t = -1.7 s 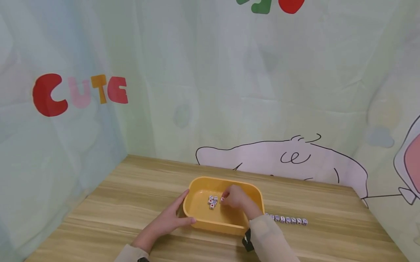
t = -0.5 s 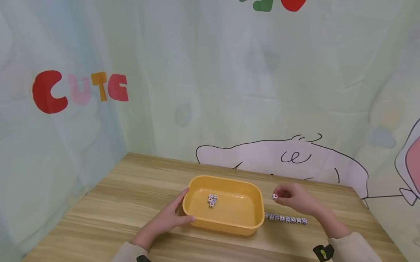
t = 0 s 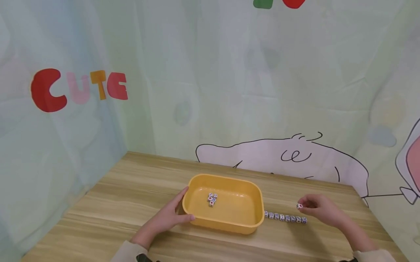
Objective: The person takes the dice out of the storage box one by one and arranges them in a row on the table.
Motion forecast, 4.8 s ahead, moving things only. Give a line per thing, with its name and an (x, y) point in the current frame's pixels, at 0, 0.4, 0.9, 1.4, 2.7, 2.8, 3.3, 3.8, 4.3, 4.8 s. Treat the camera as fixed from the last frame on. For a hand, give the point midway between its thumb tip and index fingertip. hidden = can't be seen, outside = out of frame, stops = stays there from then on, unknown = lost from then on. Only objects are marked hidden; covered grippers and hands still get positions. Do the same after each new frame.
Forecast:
small white die: (299, 207) (310, 211) (312, 217) (310, 220) stops
right hand: (289, 207) (299, 210) (301, 215) (299, 219) (270, 197) (263, 197) (237, 204) (230, 216) (227, 217) (217, 217)

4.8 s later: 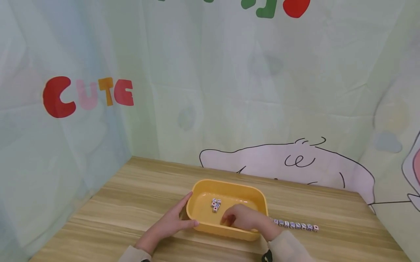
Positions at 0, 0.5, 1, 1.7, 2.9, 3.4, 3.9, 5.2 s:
small white die: (219, 201) (219, 201) (219, 201) (219, 201) (219, 209) (245, 198) (298, 209) (322, 229)
right hand: (220, 222) (205, 221) (195, 218) (213, 201) (213, 210) (237, 201) (288, 210) (311, 217)

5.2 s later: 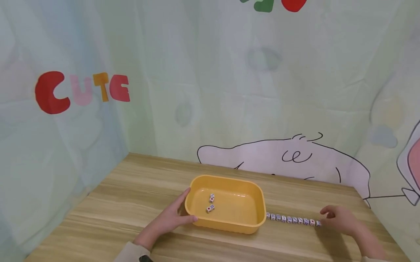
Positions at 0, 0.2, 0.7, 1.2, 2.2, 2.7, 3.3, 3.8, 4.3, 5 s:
small white die: hidden hidden hidden hidden hidden hidden hidden (232, 213) (267, 199) (326, 219)
right hand: (307, 212) (295, 201) (242, 197) (229, 214) (234, 223) (232, 221) (226, 219) (223, 213) (257, 200) (314, 217)

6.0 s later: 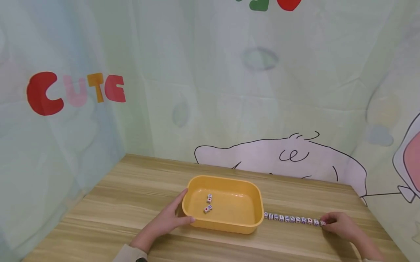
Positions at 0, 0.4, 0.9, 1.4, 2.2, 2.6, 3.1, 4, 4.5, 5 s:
small white die: (210, 207) (210, 207) (210, 207) (210, 207) (210, 207) (210, 207) (210, 209) (244, 198) (315, 209) (329, 219)
right hand: (311, 222) (312, 220) (287, 194) (238, 195) (205, 204) (204, 206) (203, 209) (236, 199) (302, 208) (318, 217)

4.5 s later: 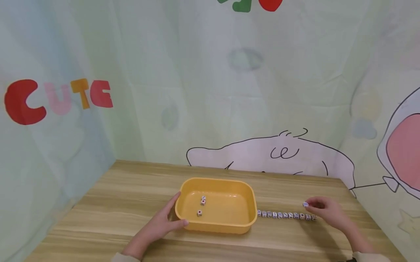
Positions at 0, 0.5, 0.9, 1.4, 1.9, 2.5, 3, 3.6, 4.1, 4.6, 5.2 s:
small white die: (306, 205) (320, 213) (321, 216) stops
small white die: (199, 213) (199, 213) (199, 213) (199, 213) (199, 213) (199, 213) (199, 213) (200, 212) (200, 208) (243, 194) (323, 209)
right hand: (294, 205) (310, 212) (310, 215) (310, 217) unknown

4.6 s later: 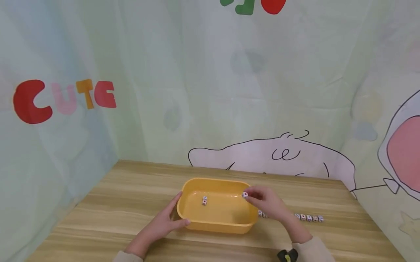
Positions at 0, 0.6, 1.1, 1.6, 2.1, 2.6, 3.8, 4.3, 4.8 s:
small white die: (245, 194) (323, 210) (326, 217) stops
small white die: (205, 198) (205, 198) (205, 198) (205, 198) (205, 198) (205, 198) (208, 201) (232, 192) (317, 200)
right hand: (236, 195) (311, 209) (316, 216) (315, 212) (267, 190) (207, 192) (201, 202) (224, 192) (305, 200)

